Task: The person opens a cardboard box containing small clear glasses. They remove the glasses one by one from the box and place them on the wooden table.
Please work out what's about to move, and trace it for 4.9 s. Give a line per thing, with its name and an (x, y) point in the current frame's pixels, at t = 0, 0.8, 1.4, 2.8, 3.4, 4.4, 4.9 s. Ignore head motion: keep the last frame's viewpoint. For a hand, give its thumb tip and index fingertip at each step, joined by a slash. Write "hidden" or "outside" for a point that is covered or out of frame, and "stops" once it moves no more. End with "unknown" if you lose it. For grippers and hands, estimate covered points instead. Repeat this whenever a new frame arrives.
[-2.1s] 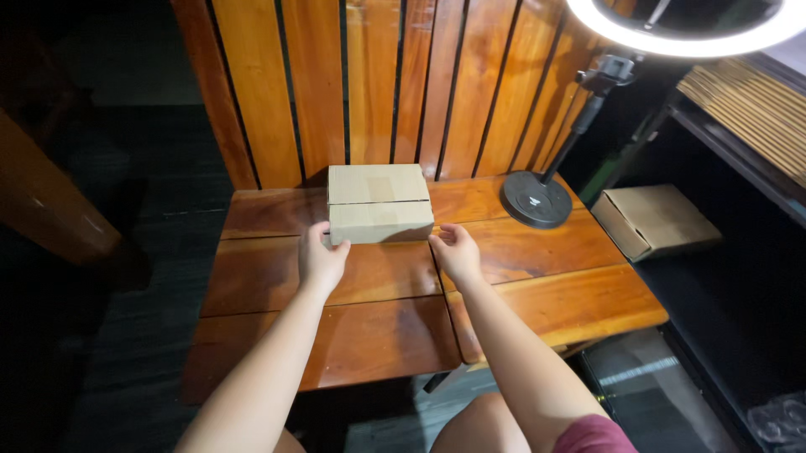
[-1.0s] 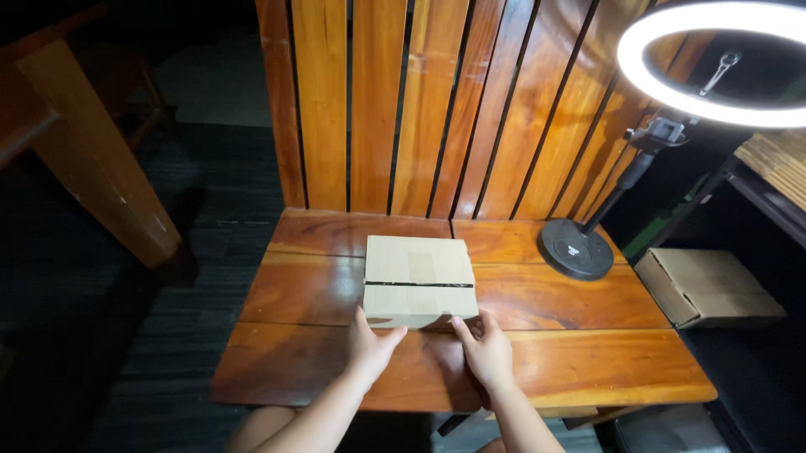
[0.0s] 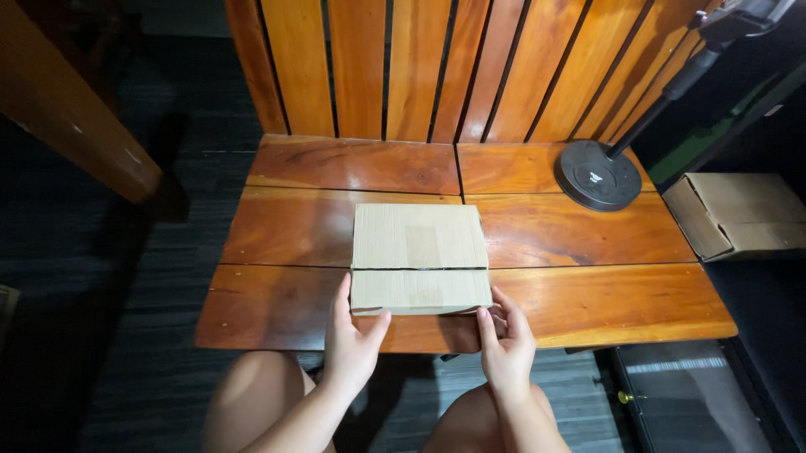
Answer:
left hand: (386, 313)/(346, 277) (386, 307)/(346, 267) (392, 289)/(366, 246) (365, 308)/(345, 287) (356, 293)/(354, 280) (361, 299)/(360, 282) (355, 325)/(356, 316)
right hand: (483, 311)/(495, 290) (481, 317)/(495, 289) (482, 314)/(495, 289) (491, 308)/(498, 293) (489, 299)/(494, 301) (492, 304)/(493, 301) (502, 315)/(496, 310)

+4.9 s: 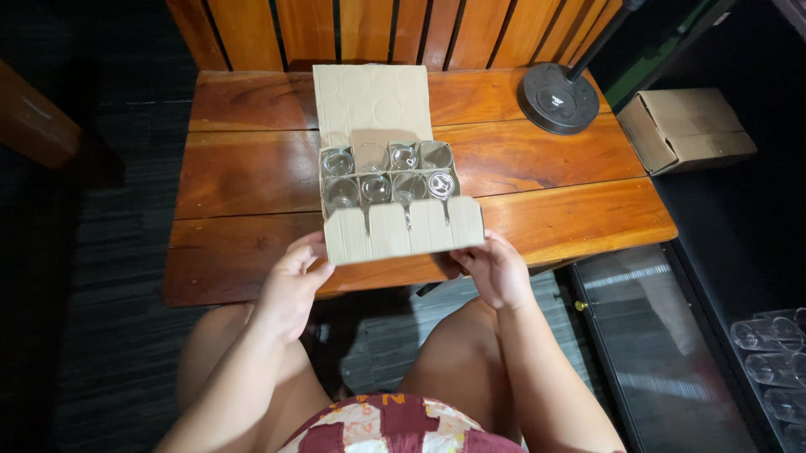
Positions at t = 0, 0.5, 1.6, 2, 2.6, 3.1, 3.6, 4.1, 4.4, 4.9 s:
small clear glass: hidden (447, 217) (447, 217) (447, 217) (448, 215) (450, 216) (454, 203) (532, 183) (590, 176) (623, 152)
left hand: (333, 265)/(333, 255) (358, 335)/(354, 341) (393, 307)/(395, 291) (437, 230)/(434, 208) (437, 231)/(431, 207) (442, 230)/(431, 212) (454, 209)/(449, 180) (534, 194)/(523, 157) (596, 190)/(580, 159) (615, 167)/(611, 147)
right hand: (476, 240)/(470, 236) (460, 313)/(468, 311) (477, 252)/(479, 246) (458, 232)/(460, 201) (459, 235)/(457, 201) (452, 236)/(451, 206) (461, 217)/(471, 182) (519, 210)/(548, 160) (573, 192)/(611, 160) (610, 164)/(646, 143)

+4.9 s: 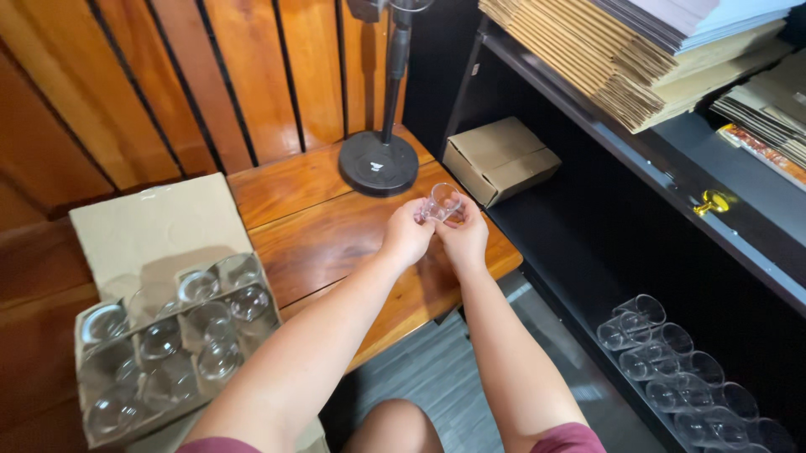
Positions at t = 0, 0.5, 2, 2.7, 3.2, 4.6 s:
small clear glass: (440, 205) (442, 182) stops
left hand: (439, 220)/(431, 201) (445, 203)/(438, 186) (181, 372)/(175, 360) (195, 378)/(190, 359) stops
right hand: (429, 221)/(454, 192) (429, 192)/(454, 176) (276, 334)/(273, 318) (213, 391)/(219, 344) stops

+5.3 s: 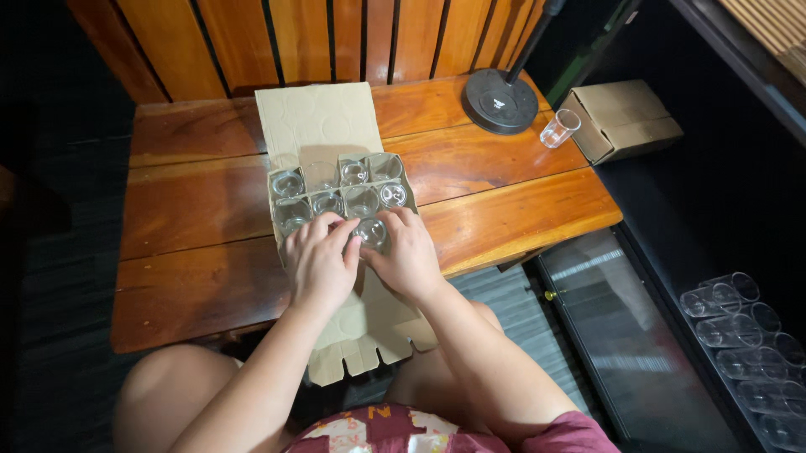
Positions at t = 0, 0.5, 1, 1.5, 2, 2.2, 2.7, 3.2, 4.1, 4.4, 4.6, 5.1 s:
small clear glass: (370, 234) (385, 221) (434, 215) (460, 215) (512, 193) (532, 169) (541, 143) (544, 133) stops
left hand: (358, 238)/(355, 225) (362, 227)/(368, 204) (403, 214)/(413, 224) (459, 222)/(437, 206) (522, 212)/(501, 179) (535, 187)/(519, 159) (546, 158)/(537, 133) (546, 147)/(537, 124) (530, 162)/(513, 141) (480, 166)/(470, 145) (382, 195)/(373, 177) (314, 249)/(312, 230)
right hand: (364, 256)/(378, 218) (368, 245)/(388, 206) (407, 235)/(439, 196) (450, 237)/(483, 204) (507, 211)/(534, 193) (523, 184)/(547, 171) (535, 154)/(555, 145) (541, 142)/(559, 134) (534, 166)/(553, 161) (488, 184)/(501, 176) (443, 200)/(454, 191) (371, 244)/(368, 221)

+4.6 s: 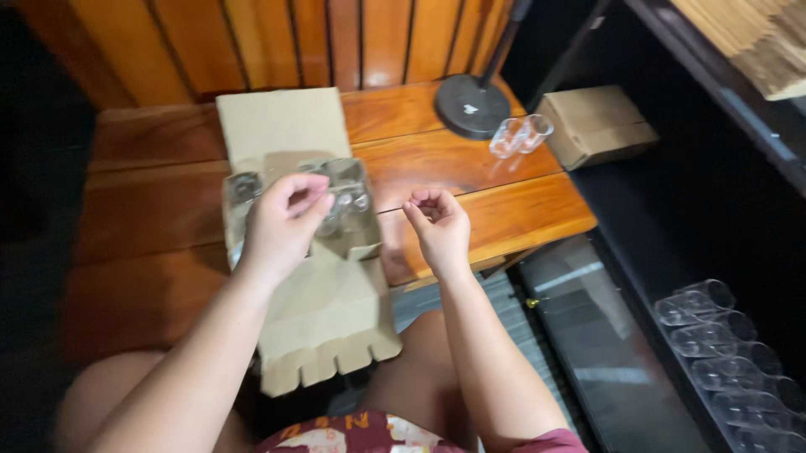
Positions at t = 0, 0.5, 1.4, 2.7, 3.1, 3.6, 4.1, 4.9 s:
small clear glass: (293, 245) (293, 245) (293, 241) (293, 236) (291, 228) (322, 216) (410, 207) (482, 158)
left hand: (332, 198)/(324, 181) (267, 254)/(264, 234) (278, 258)/(274, 227) (284, 256)/(274, 225) (285, 247)/(275, 208) (316, 236)/(301, 195) (413, 228)/(398, 183) (485, 176)/(473, 152)
right hand: (405, 205)/(417, 196) (328, 249)/(324, 226) (309, 254)/(304, 224) (307, 255)/(303, 220) (295, 253)/(305, 207) (311, 244)/(331, 196) (399, 228)/(425, 193) (479, 175)/(500, 153)

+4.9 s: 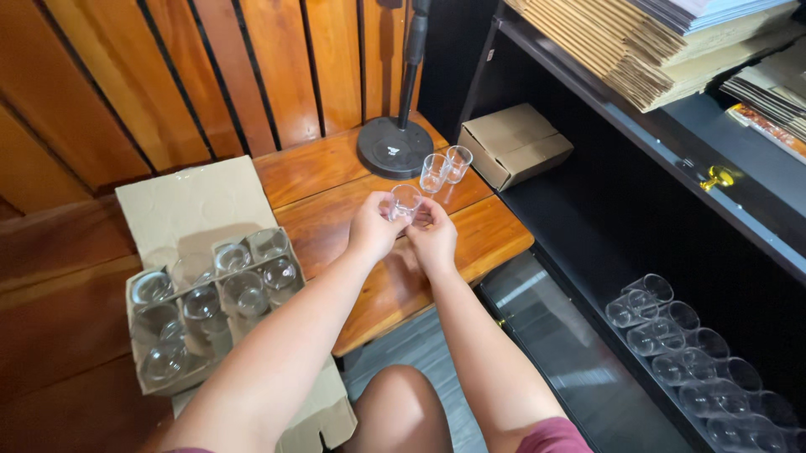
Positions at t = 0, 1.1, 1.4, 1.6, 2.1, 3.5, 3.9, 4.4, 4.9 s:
small clear glass: (403, 204) (409, 178) stops
left hand: (410, 222)/(393, 199) (416, 188)/(399, 175) (417, 190)/(400, 172) (422, 195)/(402, 178) (363, 253)/(357, 235) (137, 389)/(134, 359) (142, 388)/(136, 355) (145, 392)/(137, 358) (135, 398)/(129, 362)
right hand: (402, 223)/(418, 197) (411, 189)/(425, 178) (412, 190)/(425, 181) (410, 194)/(425, 181) (393, 217)/(400, 211) (168, 378)/(161, 344) (169, 379)/(165, 346) stops

